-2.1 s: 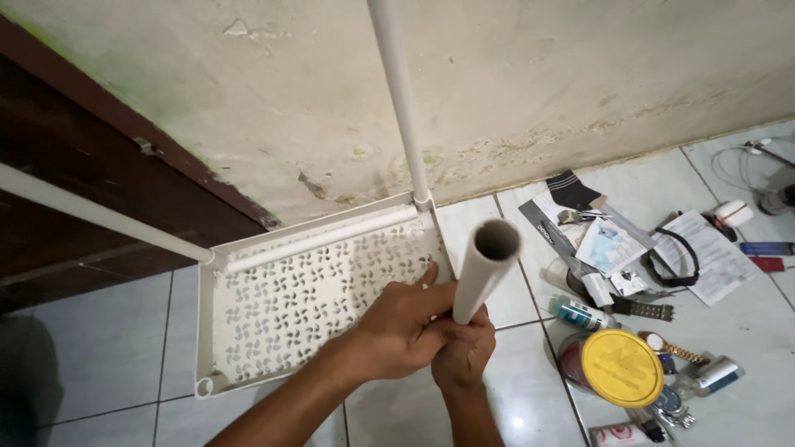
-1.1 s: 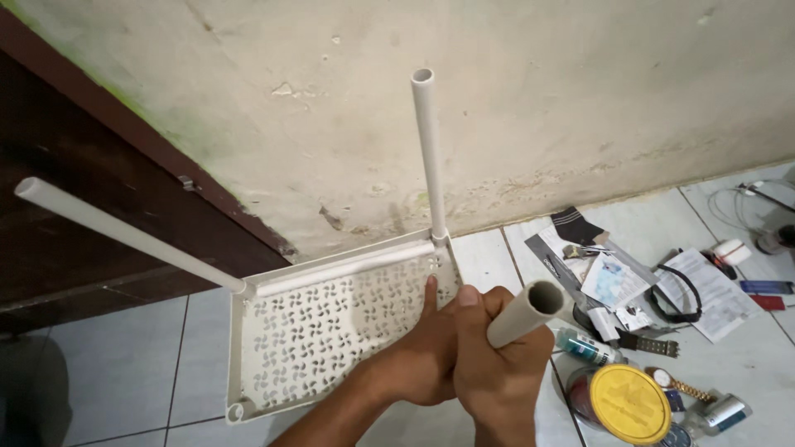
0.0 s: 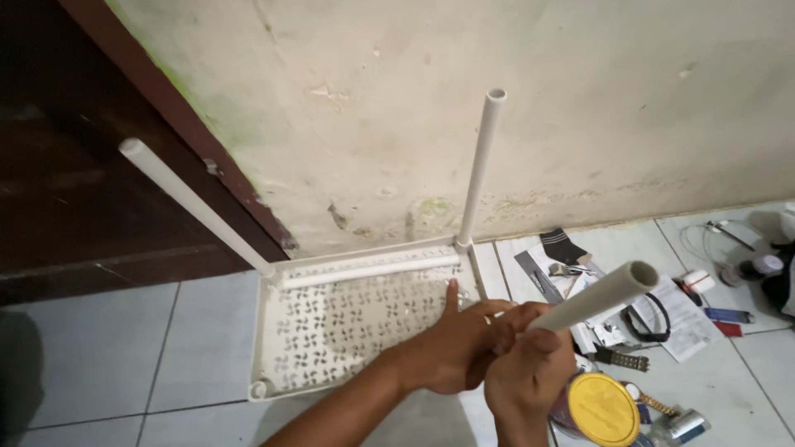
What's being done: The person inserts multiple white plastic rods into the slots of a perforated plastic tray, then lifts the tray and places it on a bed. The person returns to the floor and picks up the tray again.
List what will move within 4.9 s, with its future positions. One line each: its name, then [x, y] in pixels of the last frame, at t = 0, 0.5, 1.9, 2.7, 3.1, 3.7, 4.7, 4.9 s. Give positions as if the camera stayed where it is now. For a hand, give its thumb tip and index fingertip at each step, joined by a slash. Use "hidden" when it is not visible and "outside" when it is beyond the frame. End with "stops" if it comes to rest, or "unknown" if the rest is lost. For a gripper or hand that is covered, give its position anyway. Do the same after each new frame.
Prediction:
white plastic rod: [553, 320] [561, 278] [476, 254] [343, 264] stops
white plastic rod: [479, 171] [479, 171] [479, 171] [479, 171] [479, 171] [419, 157] [392, 165] [407, 166]
white perforated plastic tray rack: [366, 317] [368, 307] [355, 310] [356, 284] [348, 285] [347, 296] stops
left hand: [487, 366]/[503, 359] [494, 338]/[515, 323] [383, 288]/[387, 277] [345, 256]/[344, 237] [433, 229]/[424, 195] [454, 223]/[440, 225] [444, 234]/[436, 240] [452, 227]/[444, 232]
right hand: [551, 340]/[518, 326] [596, 288]/[522, 292] [465, 301]/[467, 264] [461, 273]/[459, 241] [453, 283]/[456, 242] [448, 180]/[454, 153] [421, 128]/[439, 161] [433, 122]/[444, 165]

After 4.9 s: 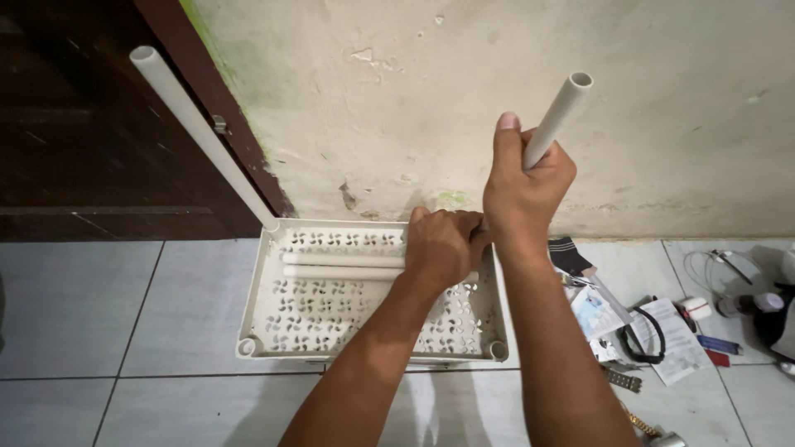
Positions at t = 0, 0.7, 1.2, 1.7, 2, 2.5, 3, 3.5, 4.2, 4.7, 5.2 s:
white plastic rod: [530, 159] [540, 152] [546, 153] [536, 156] [532, 150] [540, 147] [527, 146] [526, 149] [519, 149] [533, 143] [540, 145]
left hand: [492, 232]/[481, 236] [501, 236]/[482, 237] [493, 235]/[480, 243] [478, 243]/[466, 251] [495, 233]/[477, 237] [497, 236]/[477, 240] [494, 235]/[469, 241] [472, 244]/[459, 245] [475, 234]/[465, 238] [481, 242]/[462, 245] [473, 241]/[463, 247]
right hand: [508, 116]/[511, 165] [501, 130]/[513, 164] [509, 122]/[510, 167] [486, 152]/[493, 181] [480, 148]/[493, 182] [494, 125]/[515, 166] [479, 137]/[488, 175] [469, 150]/[488, 172] [471, 154]/[480, 193] [474, 126]/[500, 140] [479, 164]/[493, 158]

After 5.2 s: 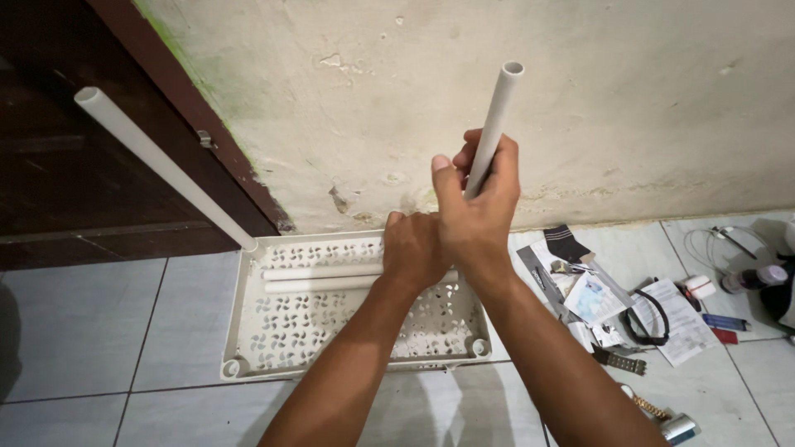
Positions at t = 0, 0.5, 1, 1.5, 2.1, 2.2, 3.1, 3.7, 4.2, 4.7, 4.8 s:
white plastic rod: [486, 151] [487, 150] [492, 149] [500, 142] [486, 154] [487, 155] [529, 127] [531, 128] [544, 125] [554, 133] [538, 135]
white perforated plastic tray rack: [356, 303] [357, 302] [359, 301] [359, 293] [360, 295] [357, 295] [380, 260] [384, 257] [389, 254] [391, 252] [388, 258]
left hand: [458, 239]/[449, 245] [461, 235]/[453, 244] [478, 234]/[457, 241] [473, 226]/[463, 239] [489, 89]/[525, 138] [467, 77]/[515, 146] [591, 49]/[560, 114] [580, 60]/[555, 127] [620, 57]/[568, 105] [613, 58]/[589, 101] [602, 66]/[557, 113]
right hand: [446, 167]/[460, 160] [446, 145]/[463, 164] [447, 149]/[458, 183] [462, 179]/[489, 148] [447, 229]/[442, 228] [445, 230]/[441, 231] [474, 213]/[462, 193] [466, 213]/[469, 193] [480, 203]/[475, 196] [488, 207]/[484, 200] [483, 209]/[477, 200]

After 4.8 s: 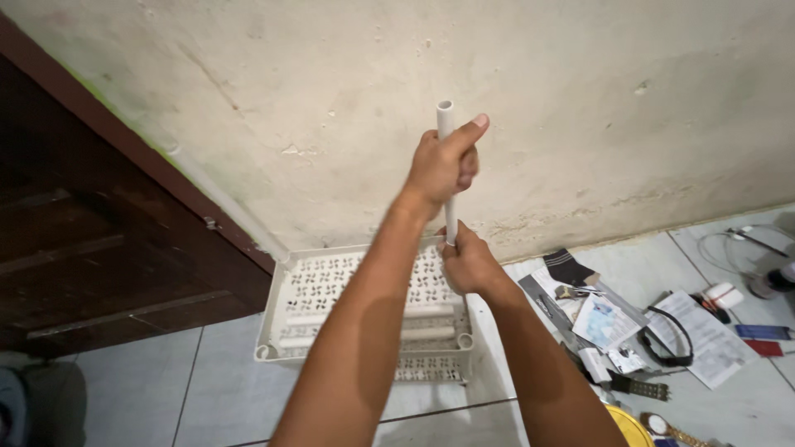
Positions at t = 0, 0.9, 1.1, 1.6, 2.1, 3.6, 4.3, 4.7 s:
white plastic rod: [448, 178] [447, 181] [444, 184] [451, 184] [447, 187] [450, 206] [453, 187] [443, 192]
white perforated plastic tray rack: [366, 299] [362, 303] [360, 304] [362, 300] [355, 305] [363, 323] [362, 317] [359, 323]
left hand: [483, 117]/[458, 158] [460, 115]/[460, 152] [471, 138]/[444, 171] [472, 131]/[461, 162] [480, 135]/[458, 170] [451, 282]/[443, 281] [441, 262]/[436, 236] [462, 157]/[451, 173]
right hand: [445, 244]/[442, 237] [426, 263]/[435, 243] [440, 254]/[439, 246] [446, 257]/[444, 248] [439, 256]/[440, 246] [431, 200]/[433, 231] [434, 240]/[432, 240] [431, 255]/[434, 260]

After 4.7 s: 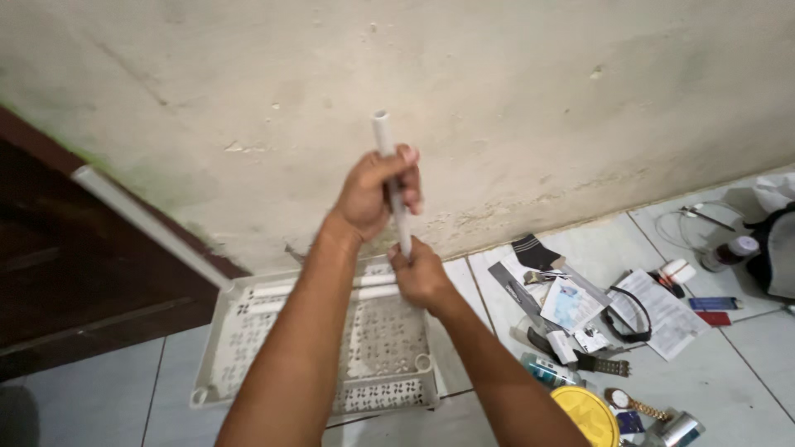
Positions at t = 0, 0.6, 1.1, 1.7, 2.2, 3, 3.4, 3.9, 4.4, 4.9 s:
white plastic rod: [394, 189] [392, 197] [393, 196] [383, 196] [378, 197] [358, 210] [363, 220] [364, 221] [369, 215] [388, 203]
white perforated plastic tray rack: [320, 329] [313, 329] [309, 322] [304, 326] [302, 329] [289, 352] [292, 351] [293, 356] [283, 353] [283, 337]
left hand: [411, 151]/[401, 168] [399, 135]/[384, 167] [409, 143]/[390, 170] [409, 151]/[391, 183] [414, 208]/[390, 195] [393, 285]/[381, 286] [391, 287]/[382, 285] [393, 292]/[384, 290] [386, 282]/[377, 281] [292, 205]/[349, 186]
right hand: [392, 252]/[396, 257] [388, 259]/[393, 258] [389, 258]/[393, 259] [383, 259]/[388, 261] [377, 269]/[382, 259] [365, 239]/[364, 215] [344, 224]/[353, 254] [349, 223]/[351, 249] [377, 248]/[375, 225] [372, 281]/[366, 270]

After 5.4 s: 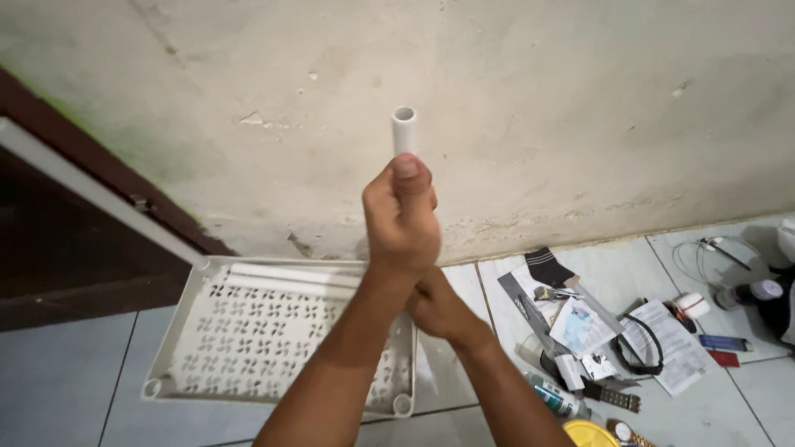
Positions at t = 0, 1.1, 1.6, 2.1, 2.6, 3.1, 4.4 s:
white plastic rod: [407, 201] [398, 194] [418, 197] [412, 199] [401, 211] [604, 152] [456, 186]
white perforated plastic tray rack: [292, 335] [293, 325] [299, 317] [294, 321] [284, 339] stops
left hand: [406, 164]/[424, 202] [380, 143]/[403, 193] [455, 244]/[432, 217] [426, 281]/[409, 273] [399, 299]/[395, 297] [415, 286]/[400, 282] [352, 240]/[359, 228]
right hand: [403, 286]/[382, 276] [402, 282]/[395, 264] [400, 277]/[391, 265] [407, 304]/[422, 251] [379, 223]/[384, 248] [517, 150]/[506, 201] [388, 326]/[412, 282]

